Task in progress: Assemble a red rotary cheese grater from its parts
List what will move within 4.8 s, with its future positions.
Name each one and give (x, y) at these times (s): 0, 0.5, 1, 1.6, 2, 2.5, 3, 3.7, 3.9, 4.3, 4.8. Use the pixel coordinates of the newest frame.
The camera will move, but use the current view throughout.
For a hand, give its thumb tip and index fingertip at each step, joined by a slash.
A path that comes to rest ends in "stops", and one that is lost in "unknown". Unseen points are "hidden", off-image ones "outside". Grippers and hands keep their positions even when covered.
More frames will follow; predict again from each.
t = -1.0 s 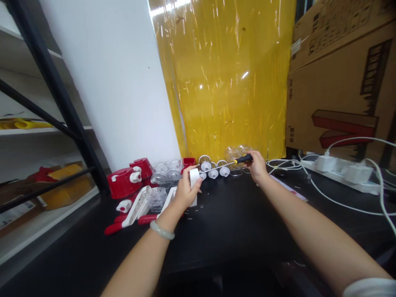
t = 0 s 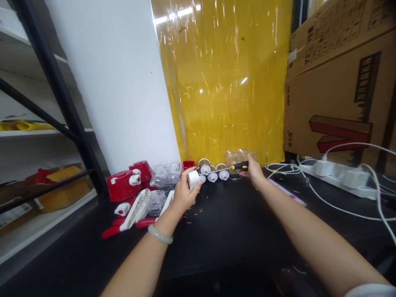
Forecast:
right hand: (246, 154)/(244, 162) (248, 156)/(247, 158) (251, 156)/(246, 158) (251, 150)/(250, 158) (252, 156)/(247, 156) (251, 151)/(248, 158) (251, 155)/(247, 156) (251, 152)/(252, 161) (253, 155)/(250, 157) stops

